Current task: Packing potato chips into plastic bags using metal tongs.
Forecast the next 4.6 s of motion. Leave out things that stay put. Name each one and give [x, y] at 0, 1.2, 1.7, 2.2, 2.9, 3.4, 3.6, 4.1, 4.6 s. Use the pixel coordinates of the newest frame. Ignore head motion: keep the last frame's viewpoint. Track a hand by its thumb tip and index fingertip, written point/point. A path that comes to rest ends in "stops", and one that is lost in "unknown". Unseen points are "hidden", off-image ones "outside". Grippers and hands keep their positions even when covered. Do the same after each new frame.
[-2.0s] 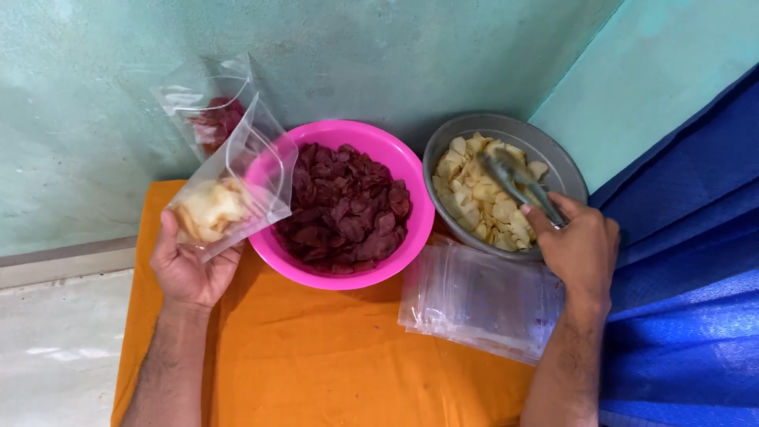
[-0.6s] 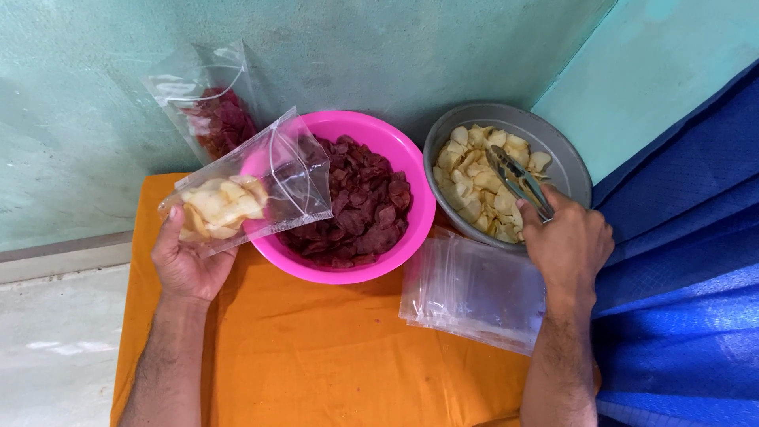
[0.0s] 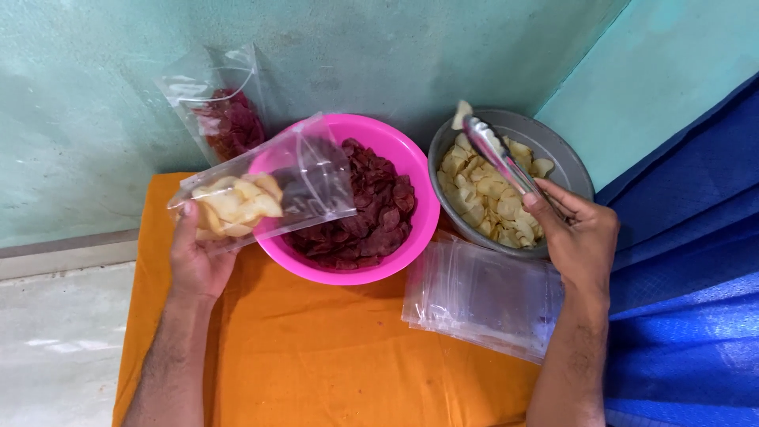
clear plastic bag of yellow chips: [263, 193] [300, 234] [293, 225] [250, 192] [244, 186] [257, 194] [265, 197] [285, 219] [306, 240]
metal tongs: [508, 164] [345, 238] [366, 238] [517, 153] [519, 191] [507, 173] [459, 199] [386, 226] [352, 242]
yellow potato chip: hidden hidden hidden hidden hidden [439, 111] [376, 156] [300, 197] [256, 212]
left hand: [189, 203]/[228, 182] [231, 226]/[233, 183] [226, 221]/[227, 177] [151, 190]/[206, 175] [156, 199]/[213, 185] [152, 182]/[211, 180] [156, 184]/[214, 179] [182, 194]/[234, 192] [220, 222]/[248, 185]
right hand: [525, 195]/[538, 178] [389, 266]/[383, 247] [398, 266]/[400, 229] [522, 187]/[546, 165] [522, 212]/[542, 189] [516, 203]/[539, 184] [488, 225]/[502, 203] [431, 254]/[436, 232] [386, 267]/[389, 242]

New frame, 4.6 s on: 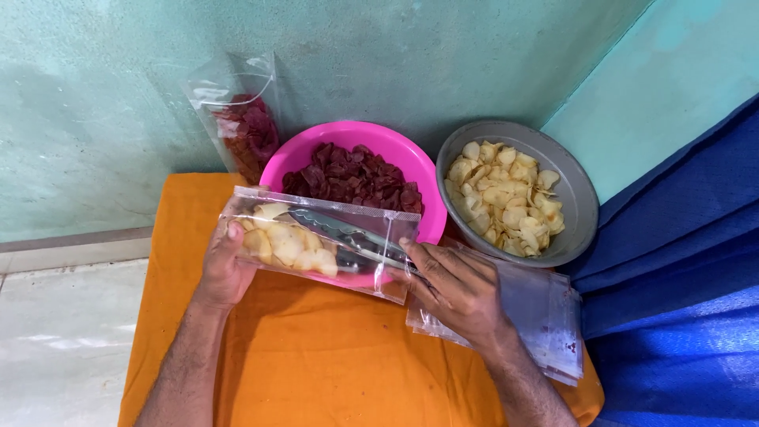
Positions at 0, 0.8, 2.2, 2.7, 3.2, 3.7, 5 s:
clear plastic bag of yellow chips: [315, 241] [316, 245] [254, 190] [234, 185] [233, 182] [243, 185] [249, 186]
metal tongs: [362, 243] [342, 241] [572, 182] [568, 182] [565, 156] [515, 179] [546, 187]
yellow potato chip: [272, 211] [254, 216] hidden hidden hidden hidden hidden
left hand: [234, 221]/[261, 186] [257, 238]/[263, 188] [184, 207]/[219, 190] [170, 214]/[205, 190] [185, 208]/[206, 187] [191, 207]/[210, 184] [193, 210]/[216, 181]
right hand: [394, 269]/[398, 244] [382, 269]/[386, 247] [543, 199]/[560, 192] [534, 205]/[556, 183] [551, 192]/[559, 168] [521, 203]/[547, 176] [561, 218]/[570, 185]

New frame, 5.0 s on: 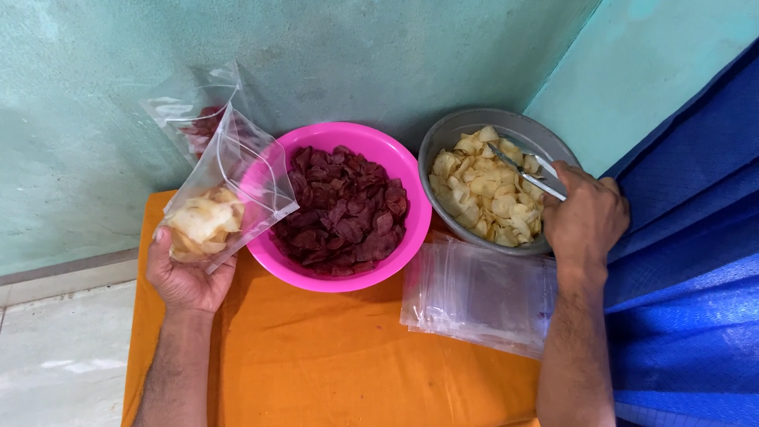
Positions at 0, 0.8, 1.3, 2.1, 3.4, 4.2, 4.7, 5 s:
clear plastic bag of yellow chips: [226, 199] [256, 211] [280, 229] [285, 235] [195, 198] [208, 195] stops
metal tongs: [531, 171] [416, 203] [336, 229] [338, 238] [505, 177] [547, 176] [529, 177] [532, 176]
yellow potato chip: hidden [335, 177] [262, 214] hidden hidden hidden hidden hidden
left hand: [168, 230]/[193, 197] [196, 235]/[190, 193] [218, 246]/[214, 201] [222, 247]/[226, 206] [145, 239]/[175, 191] [153, 232]/[188, 192] stops
right hand: [549, 201]/[555, 167] [437, 243]/[445, 207] [391, 247]/[379, 229] [389, 266]/[378, 228] [524, 210]/[536, 179] [555, 205]/[570, 178] [544, 206]/[550, 177] [541, 205]/[564, 167]

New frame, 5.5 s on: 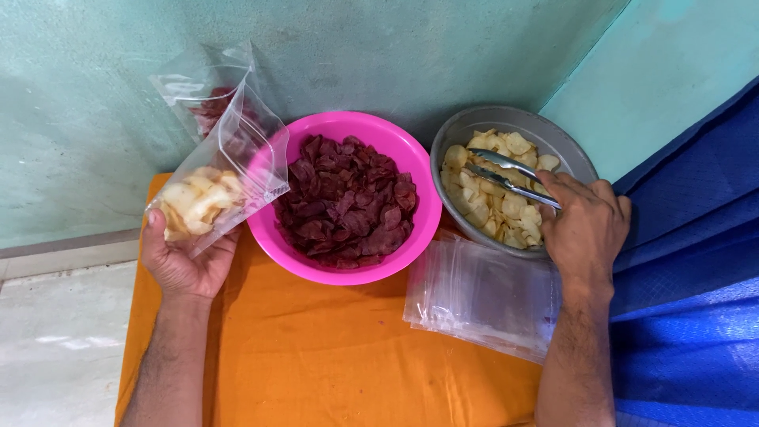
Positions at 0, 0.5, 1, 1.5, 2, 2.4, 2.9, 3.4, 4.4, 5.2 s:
clear plastic bag of yellow chips: [219, 178] [219, 179] [239, 184] [275, 206] [295, 231] [306, 239] [304, 233] [263, 190] [247, 181] [247, 182]
metal tongs: [512, 176] [506, 180] [519, 165] [437, 212] [353, 230] [339, 236] [349, 228] [465, 178] [549, 184] [539, 181]
yellow potato chip: hidden hidden [460, 126] [350, 186] [279, 211] [260, 218] hidden hidden hidden hidden
left hand: [156, 213]/[197, 171] [156, 212]/[196, 174] [175, 213]/[200, 174] [219, 219]/[214, 181] [242, 242]/[228, 193] [264, 264]/[252, 188] [256, 253]/[243, 197] [204, 208]/[204, 176] [160, 194]/[196, 186] [163, 191]/[198, 177]
right hand: [545, 208]/[541, 171] [546, 208]/[530, 177] [530, 192]/[545, 168] [458, 240]/[461, 206] [416, 241]/[393, 233] [409, 250]/[382, 235] [405, 243]/[395, 224] [478, 204]/[499, 165] [551, 209]/[580, 192] [539, 208]/[568, 189]

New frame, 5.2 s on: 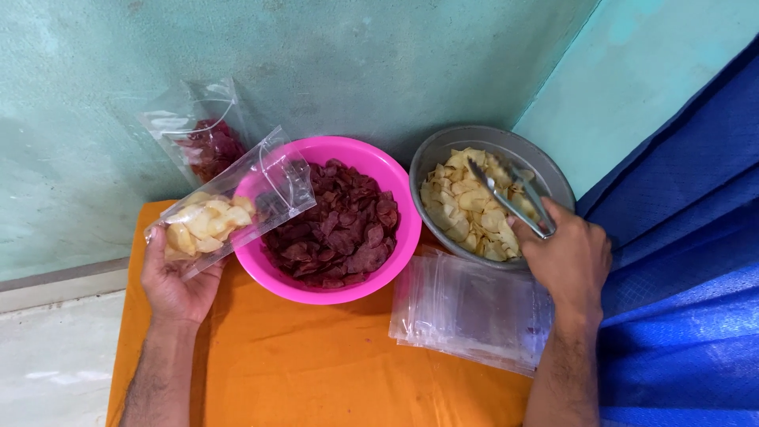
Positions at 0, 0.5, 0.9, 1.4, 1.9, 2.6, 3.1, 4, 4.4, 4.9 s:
clear plastic bag of yellow chips: [234, 208] [235, 207] [236, 208] [263, 232] [292, 258] [257, 230] [219, 208] stops
metal tongs: [514, 196] [506, 202] [475, 196] [422, 241] [352, 266] [438, 223] [502, 231] [530, 203] [516, 194] [533, 228]
yellow potato chip: hidden hidden [422, 152] [336, 215] [274, 240] hidden hidden hidden hidden hidden
left hand: [152, 220]/[186, 206] [160, 228]/[191, 204] [159, 228]/[193, 204] [184, 234]/[206, 204] [211, 257]/[227, 207] [169, 236]/[195, 204] [149, 235]/[193, 203] stops
right hand: [514, 221]/[541, 202] [508, 227]/[532, 207] [496, 230]/[509, 208] [439, 273]/[447, 234] [378, 297]/[377, 257] [464, 267]/[477, 220] [511, 259]/[521, 218] [530, 219]/[544, 221] [520, 217]/[540, 206] [539, 246]/[562, 248]

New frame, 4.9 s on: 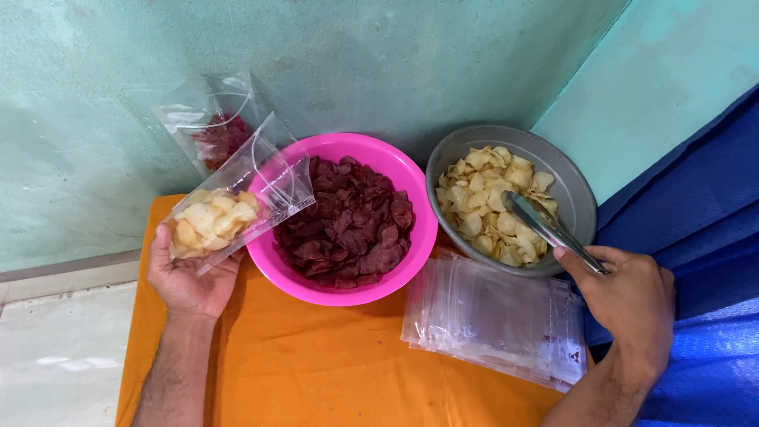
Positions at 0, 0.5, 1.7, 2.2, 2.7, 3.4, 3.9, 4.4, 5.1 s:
clear plastic bag of yellow chips: [237, 202] [241, 203] [256, 213] [288, 243] [307, 260] [302, 263] [257, 222] [223, 204] [239, 210]
metal tongs: [553, 231] [547, 204] [471, 210] [415, 263] [369, 277] [364, 285] [436, 230] [540, 200] [523, 234]
large round potato chip: hidden hidden [406, 161] [319, 235] [279, 254] [275, 255] hidden hidden hidden
left hand: [164, 227]/[200, 196] [166, 227]/[204, 196] [165, 228]/[206, 195] [207, 235]/[222, 201] [260, 275]/[253, 209] [265, 270]/[249, 228] [205, 232]/[196, 207] [161, 230]/[194, 219] [168, 231]/[206, 210]
right hand: [559, 250]/[582, 252] [550, 230]/[573, 212] [523, 248]/[521, 224] [457, 280]/[452, 259] [405, 290]/[401, 268] [401, 305]/[398, 275] [482, 263]/[477, 235] [550, 221]/[575, 213] [528, 252]/[552, 244]

